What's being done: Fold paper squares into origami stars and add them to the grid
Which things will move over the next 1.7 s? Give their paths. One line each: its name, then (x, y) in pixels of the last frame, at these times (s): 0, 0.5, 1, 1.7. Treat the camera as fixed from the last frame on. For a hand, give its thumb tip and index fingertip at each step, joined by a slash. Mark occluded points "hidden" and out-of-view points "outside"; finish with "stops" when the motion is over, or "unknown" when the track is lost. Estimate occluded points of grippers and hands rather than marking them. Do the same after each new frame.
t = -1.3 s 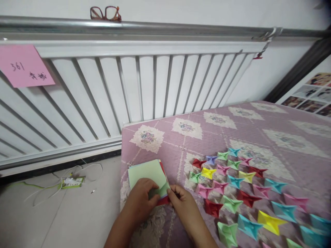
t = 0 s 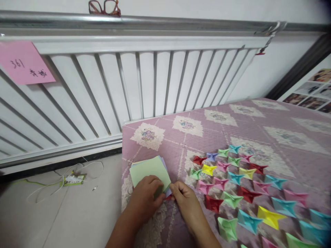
lavender paper square: (168, 190) (167, 188) (170, 182) (183, 178)
left hand: (161, 195)/(164, 188) (161, 195)/(165, 179) (158, 192)/(167, 183) (157, 191)/(167, 184)
right hand: (170, 183)/(174, 196) (170, 183)/(176, 197) (178, 180)/(183, 195) (195, 185)/(196, 187)

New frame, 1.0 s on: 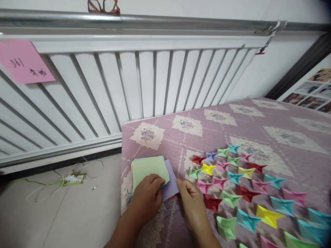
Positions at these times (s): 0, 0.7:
lavender paper square: (170, 182) (182, 178)
right hand: (177, 180)/(182, 195) (194, 184)/(195, 187)

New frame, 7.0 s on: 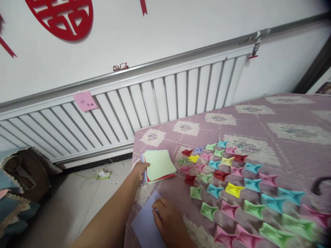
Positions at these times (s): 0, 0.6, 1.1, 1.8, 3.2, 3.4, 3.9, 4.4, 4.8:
stack of colored paper squares: (159, 165) (153, 171) (159, 180) (154, 188) (154, 184) (154, 183) (151, 183) (154, 183) (154, 183)
left hand: (150, 160)/(149, 160) (142, 173)/(140, 167) (146, 181)/(146, 178) (149, 191)/(151, 183) (150, 187)/(151, 180) stops
right hand: (157, 211)/(152, 212) (168, 193)/(176, 178) (168, 187)/(171, 175) (162, 190)/(166, 176) (166, 186)/(171, 171) (164, 187)/(165, 172) (160, 186)/(155, 173) (164, 185)/(172, 170) (163, 184)/(164, 176)

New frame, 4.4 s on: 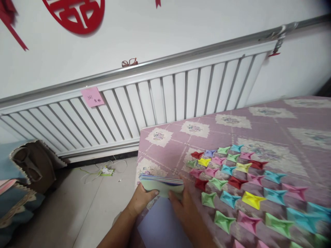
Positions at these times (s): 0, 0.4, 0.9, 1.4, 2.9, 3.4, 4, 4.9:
stack of colored paper squares: (162, 186) (162, 185) (162, 186) (166, 189) (154, 156) stops
lavender paper square: (162, 225) (162, 225) (162, 225) (162, 225) (162, 225) (166, 242) (164, 244) (162, 246)
left hand: (159, 190)/(159, 179) (159, 188)/(160, 180) (158, 189)/(160, 182) (153, 194)/(156, 185) (151, 206)/(155, 194) outside/(162, 243) outside outside
right hand: (174, 190)/(182, 173) (173, 188)/(173, 179) (172, 191)/(171, 185) (173, 191)/(171, 187) (174, 193)/(173, 192) (177, 208)/(174, 207) outside/(170, 247) outside

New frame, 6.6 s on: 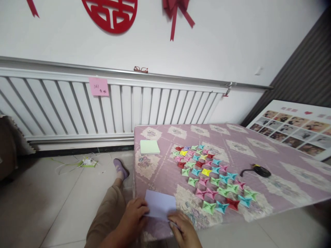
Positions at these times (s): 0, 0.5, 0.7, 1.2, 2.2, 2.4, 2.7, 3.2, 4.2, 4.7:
left hand: (145, 217)/(150, 213) (145, 205)/(142, 209) (145, 203)/(142, 207) (146, 200)/(143, 205) (146, 199)/(142, 203) (147, 198)/(143, 203) (146, 199)/(143, 203) (146, 200)/(144, 199) (156, 213)/(161, 208) (156, 213)/(162, 209)
right hand: (171, 222)/(166, 220) (172, 209)/(171, 208) (172, 207)/(178, 198) (171, 206)/(177, 197) (173, 206)/(175, 200) (172, 207)/(174, 200) (172, 206)/(174, 200) (172, 206)/(174, 201) (172, 207)/(174, 201) (170, 218)/(168, 210)

